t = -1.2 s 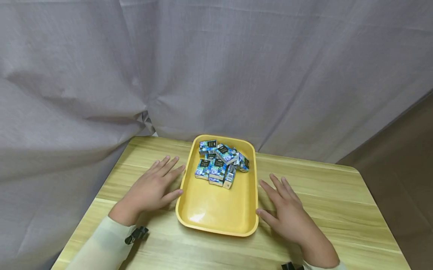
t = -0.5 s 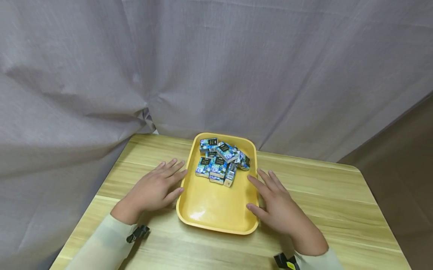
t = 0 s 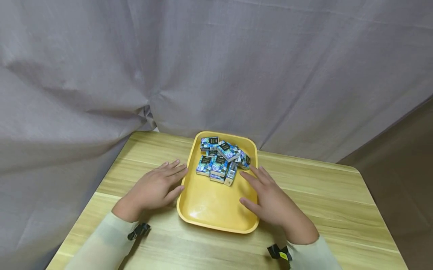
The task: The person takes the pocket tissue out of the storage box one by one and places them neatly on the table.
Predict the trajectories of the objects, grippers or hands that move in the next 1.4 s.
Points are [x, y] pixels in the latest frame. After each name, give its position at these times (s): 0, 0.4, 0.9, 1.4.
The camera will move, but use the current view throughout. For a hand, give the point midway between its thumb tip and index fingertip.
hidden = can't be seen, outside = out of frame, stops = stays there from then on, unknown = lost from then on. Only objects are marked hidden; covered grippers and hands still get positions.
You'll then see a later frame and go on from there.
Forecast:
right hand: [247, 185] [241, 176] [238, 169] [236, 168]

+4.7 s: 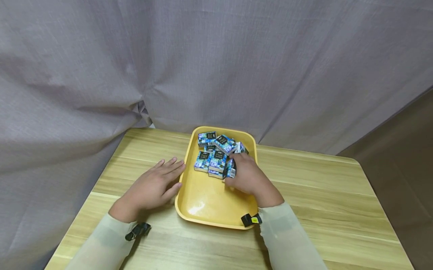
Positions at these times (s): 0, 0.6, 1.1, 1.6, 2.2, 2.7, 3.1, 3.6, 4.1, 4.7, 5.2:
blue floral pocket tissue pack: [229, 169] [230, 170] [232, 170] [238, 169] [253, 168] [264, 170] [270, 174] [267, 177] [265, 179] stops
right hand: [236, 166] [236, 166] [240, 168] [248, 167] [261, 166] [273, 169] [278, 173] [275, 178] [272, 180] stops

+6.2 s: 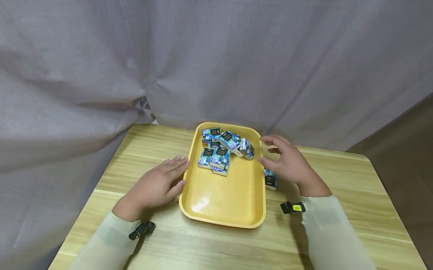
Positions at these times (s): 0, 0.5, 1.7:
right hand: [266, 149] [253, 141] [236, 140]

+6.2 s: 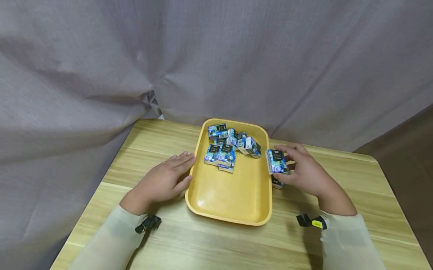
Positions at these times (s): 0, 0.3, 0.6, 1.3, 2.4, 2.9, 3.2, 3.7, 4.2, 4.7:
blue floral pocket tissue pack: [277, 161] [284, 165] [287, 165] [294, 172] stops
right hand: [280, 160] [287, 163] [290, 165] [298, 172] [294, 177] [294, 177] [293, 176] [295, 173] [292, 163] [281, 158]

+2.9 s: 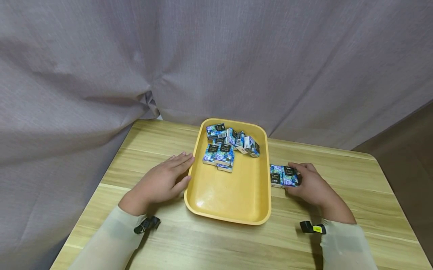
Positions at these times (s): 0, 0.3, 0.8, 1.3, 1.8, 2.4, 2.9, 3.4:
right hand: [293, 175] [292, 175] [294, 172] [290, 162] [280, 157] [262, 158] [251, 158] [243, 156]

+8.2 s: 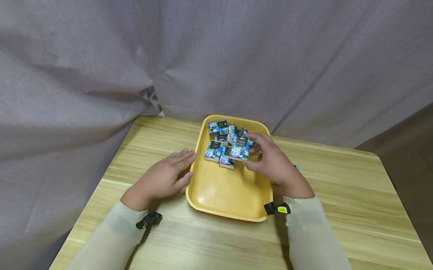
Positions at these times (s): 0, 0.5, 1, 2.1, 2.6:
blue floral pocket tissue pack: [240, 149] [252, 151] [260, 155] [284, 161] [298, 165]
right hand: [251, 148] [262, 151] [271, 155] [294, 161] [308, 165]

